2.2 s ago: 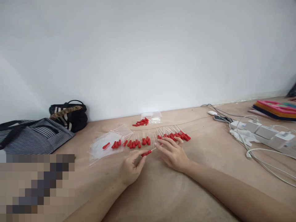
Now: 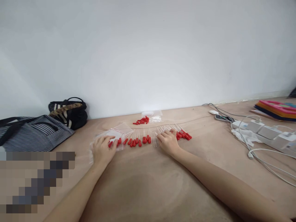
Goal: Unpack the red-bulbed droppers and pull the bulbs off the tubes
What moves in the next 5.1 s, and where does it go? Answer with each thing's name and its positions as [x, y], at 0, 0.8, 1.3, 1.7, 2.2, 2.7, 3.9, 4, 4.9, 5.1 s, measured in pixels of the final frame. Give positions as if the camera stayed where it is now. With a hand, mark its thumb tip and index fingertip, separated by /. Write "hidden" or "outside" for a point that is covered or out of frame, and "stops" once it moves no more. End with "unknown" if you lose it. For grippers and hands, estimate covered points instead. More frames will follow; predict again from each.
red dropper bulb: hidden [141, 142] [148, 155] [151, 157] [150, 158] [134, 142] hidden hidden hidden hidden
clear dropper tube: hidden hidden [157, 151] [158, 156] [157, 157] [158, 143] hidden hidden hidden hidden
red dropper bulb: hidden hidden hidden hidden hidden hidden [137, 141] [137, 142] [151, 155] [153, 156]
clear dropper tube: hidden hidden hidden hidden hidden hidden [137, 134] [137, 134] [157, 154] [157, 156]
left hand: [117, 140]/[115, 138] [143, 139]/[144, 138] [145, 158]/[149, 156] [152, 160]/[155, 158] [148, 156]/[148, 161] [131, 144]/[135, 140] [140, 144]/[137, 146] [138, 143]/[137, 146] [151, 157]/[154, 156] [150, 155]/[151, 160]
right hand: [160, 136]/[160, 141] [152, 140]/[154, 142] [160, 156]/[157, 146] [158, 155]/[156, 156] [160, 155]/[161, 159] [167, 149]/[158, 144] [153, 140]/[154, 143] [156, 145]/[156, 147] [157, 153]/[156, 155] [158, 154]/[158, 157]

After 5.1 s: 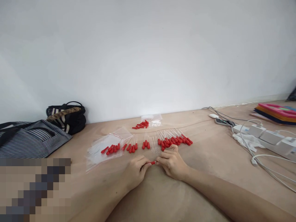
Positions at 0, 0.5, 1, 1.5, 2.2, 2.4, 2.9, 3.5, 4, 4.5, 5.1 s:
red dropper bulb: [153, 163] [146, 161] [116, 144] [107, 150] hidden hidden hidden hidden hidden hidden hidden
clear dropper tube: [158, 162] [159, 159] [156, 142] [154, 139] hidden hidden hidden hidden hidden hidden hidden
red dropper bulb: hidden hidden hidden hidden [135, 146] [135, 143] [147, 163] [150, 166] [144, 161] [103, 145] hidden
clear dropper tube: hidden hidden hidden hidden [138, 138] [140, 136] [155, 163] [156, 166] [156, 160] [156, 138] hidden
left hand: [150, 162]/[151, 167] [147, 160]/[148, 166] [117, 146]/[116, 141] [113, 146]/[110, 145] [138, 145]/[136, 146] [135, 143]/[134, 144] [144, 165]/[146, 166] [149, 166]/[149, 170] [144, 162]/[145, 165] [105, 146]/[103, 145] [120, 148]/[120, 147]
right hand: [158, 161]/[158, 164] [161, 158]/[160, 162] [159, 144]/[155, 146] [154, 142]/[154, 145] [165, 155]/[167, 158] [164, 156]/[165, 159] [157, 166]/[155, 161] [158, 166]/[158, 168] [162, 161]/[158, 161] [158, 140]/[157, 144] [152, 143]/[155, 144]

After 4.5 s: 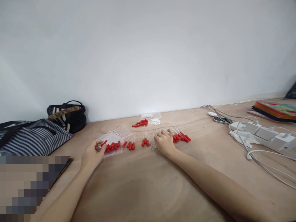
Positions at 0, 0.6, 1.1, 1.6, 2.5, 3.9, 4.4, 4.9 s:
red dropper bulb: [143, 144] [143, 144] [141, 142] [144, 157] [151, 161] [104, 148] hidden hidden
clear dropper tube: hidden hidden [143, 135] [153, 152] [157, 160] [153, 139] hidden hidden
left hand: [106, 144]/[104, 143] [120, 145]/[120, 145] [142, 144]/[140, 145] [140, 159]/[141, 158] [149, 161]/[149, 167] [109, 145]/[107, 145] [137, 148]/[133, 147] [134, 144]/[132, 146]
right hand: [157, 137]/[157, 141] [151, 141]/[154, 142] [169, 149]/[168, 151] [157, 160]/[154, 148] [156, 160]/[158, 162] [156, 141]/[154, 142] [159, 149]/[160, 150] [163, 151]/[162, 152]

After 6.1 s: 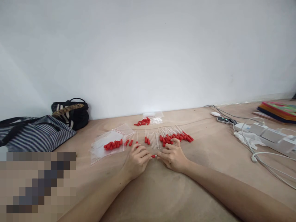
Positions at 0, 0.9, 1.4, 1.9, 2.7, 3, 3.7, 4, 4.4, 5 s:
red dropper bulb: [153, 156] [114, 138] [107, 144] hidden hidden hidden hidden hidden hidden hidden
clear dropper tube: [158, 156] [157, 136] [154, 136] hidden hidden hidden hidden hidden hidden hidden
red dropper bulb: [148, 141] [148, 141] [148, 141] [148, 141] [152, 157] [151, 159] [139, 155] [134, 145] [109, 142] [102, 141]
clear dropper tube: hidden [147, 134] [147, 134] [147, 134] [158, 156] [157, 159] [162, 155] [160, 144] [153, 136] hidden
left hand: [150, 156]/[152, 158] [115, 140]/[115, 139] [111, 142]/[108, 141] [140, 144]/[134, 147] [151, 158]/[150, 158] [154, 161]/[153, 161] [139, 156]/[141, 157] [132, 148]/[135, 144] [111, 143]/[109, 142] [119, 143]/[117, 143]
right hand: [158, 155]/[160, 157] [160, 139]/[157, 140] [156, 139]/[155, 140] [158, 146]/[160, 149] [159, 157]/[157, 154] [158, 158]/[157, 158] [166, 155]/[162, 155] [166, 148]/[160, 146] [156, 138]/[154, 139] [154, 142]/[155, 143]

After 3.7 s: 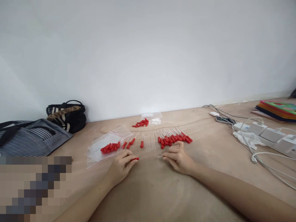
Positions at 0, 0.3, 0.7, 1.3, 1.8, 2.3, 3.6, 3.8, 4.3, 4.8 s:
red dropper bulb: [136, 159] [131, 149] [105, 145] [98, 145] stops
clear dropper tube: [161, 157] [158, 146] [151, 137] hidden hidden hidden hidden hidden hidden hidden
red dropper bulb: [124, 145] [124, 145] [124, 145] [124, 145] [124, 144] [129, 142] [149, 162] [148, 162] [127, 145] [117, 146]
clear dropper tube: hidden hidden hidden [128, 138] [129, 137] [136, 138] [154, 161] [153, 162] [155, 141] [153, 136]
left hand: [137, 159]/[139, 160] [130, 151]/[133, 147] [108, 146]/[107, 145] [117, 146]/[115, 146] [125, 143]/[124, 144] [130, 143]/[130, 143] [147, 161]/[147, 166] [145, 160]/[144, 166] [125, 148]/[128, 144] [121, 147]/[118, 143]
right hand: [164, 157]/[160, 157] [165, 150]/[158, 148] [154, 140]/[152, 141] [152, 143]/[153, 145] [166, 154]/[167, 156] [164, 155]/[162, 156] [153, 161]/[156, 164] [155, 161]/[158, 163] [160, 145]/[156, 145] [155, 140]/[154, 141]

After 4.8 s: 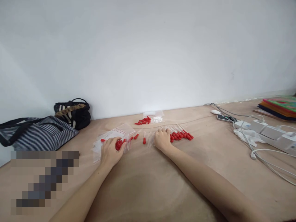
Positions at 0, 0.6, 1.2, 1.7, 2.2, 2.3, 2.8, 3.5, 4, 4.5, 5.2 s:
red dropper bulb: [131, 138] [140, 145] [150, 152] [151, 155] [151, 156] [145, 154] [123, 140] hidden hidden hidden hidden
clear dropper tube: hidden hidden [157, 151] [157, 155] [157, 155] [161, 150] [159, 135] [155, 136] hidden hidden hidden
red dropper bulb: [144, 141] [144, 141] [144, 141] [144, 141] [144, 141] [144, 141] [144, 141] [143, 141] [142, 147] [151, 158] [145, 153]
clear dropper tube: [144, 133] [144, 133] [144, 133] [144, 133] [144, 133] [144, 133] [144, 133] [143, 134] [149, 144] [156, 157] [158, 147]
left hand: [125, 143]/[122, 140] [131, 138]/[132, 139] [148, 155]/[151, 156] [151, 156]/[151, 160] [148, 155]/[147, 160] [146, 153]/[146, 158] [123, 141]/[123, 139] [145, 140]/[142, 138] [142, 148]/[141, 149] [151, 159]/[153, 159] [142, 153]/[146, 151]
right hand: [158, 137]/[156, 137] [163, 141]/[164, 143] [161, 154]/[157, 147] [157, 155]/[159, 156] [160, 155]/[161, 156] [162, 151]/[163, 153] [161, 136]/[160, 139] [157, 137]/[158, 138] [166, 148]/[165, 144] [156, 157]/[155, 157] [164, 151]/[159, 149]

